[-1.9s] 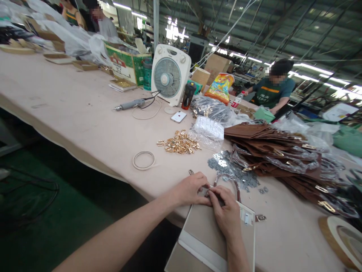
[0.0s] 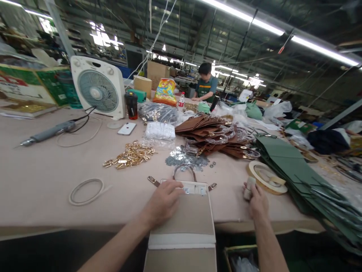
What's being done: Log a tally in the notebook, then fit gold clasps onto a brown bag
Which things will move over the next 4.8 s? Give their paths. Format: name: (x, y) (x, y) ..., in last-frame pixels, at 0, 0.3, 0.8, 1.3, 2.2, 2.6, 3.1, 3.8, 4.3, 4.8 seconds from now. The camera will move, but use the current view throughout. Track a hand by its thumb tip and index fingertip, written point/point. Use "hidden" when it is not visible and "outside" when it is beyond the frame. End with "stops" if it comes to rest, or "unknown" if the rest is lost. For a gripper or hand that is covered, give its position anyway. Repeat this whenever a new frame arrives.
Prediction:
beige bag panel with brown handle: (182, 225) (189, 224) (187, 220) (184, 222) (184, 217) (184, 218) (185, 218) (185, 219) (181, 223) (176, 227)
beige cylindrical hand tool: hidden (225, 186) (214, 188) (208, 190) (200, 181) (200, 176) (198, 180) (204, 180) (203, 185) (201, 189)
left hand: (177, 199)/(185, 192) (204, 209)/(209, 192) (201, 200)/(201, 189) (200, 199)/(200, 186) (200, 196)/(197, 180) (200, 197)/(196, 180) (201, 197)/(195, 181) (200, 199)/(195, 182) (200, 198)/(196, 178) (180, 196)/(181, 187)

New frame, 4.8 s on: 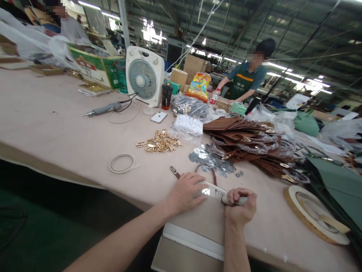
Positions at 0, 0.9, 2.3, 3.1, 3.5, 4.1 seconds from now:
beige bag panel with brown handle: (197, 228) (192, 222) (190, 220) (203, 205) (210, 192) (207, 226)
beige cylindrical hand tool: (234, 200) (218, 194) (210, 181) (212, 182) (220, 186) (233, 193)
left hand: (206, 198)/(208, 188) (204, 191)/(208, 188) (202, 191)/(203, 186) (204, 190)/(203, 187) (206, 191)/(209, 183) (212, 193)/(217, 185)
right hand: (253, 194)/(241, 195) (237, 191)/(225, 194) (225, 166)/(218, 173) (230, 168)/(221, 178) unknown

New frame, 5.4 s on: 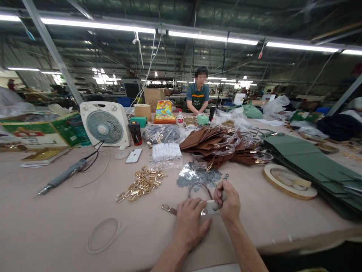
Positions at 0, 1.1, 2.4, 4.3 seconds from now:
beige bag panel with brown handle: (210, 249) (202, 258) (216, 223) (223, 250)
beige cylindrical hand tool: (221, 199) (198, 206) (241, 211) (259, 208)
right hand: (224, 182)/(219, 190) (206, 188)/(206, 200) (241, 198)/(236, 209) (271, 197)/(256, 197)

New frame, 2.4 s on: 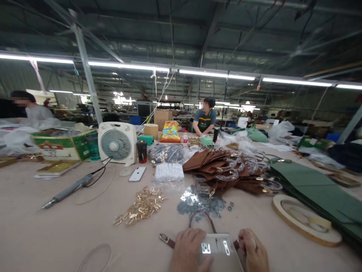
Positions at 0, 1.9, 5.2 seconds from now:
beige bag panel with brown handle: (218, 261) outside outside
beige cylindrical hand tool: (243, 246) (262, 245) (263, 260)
left hand: (208, 259)/(206, 236) (205, 247)/(208, 236) (194, 249)/(200, 238)
right hand: (243, 231)/(240, 244) (275, 233)/(261, 231) unknown

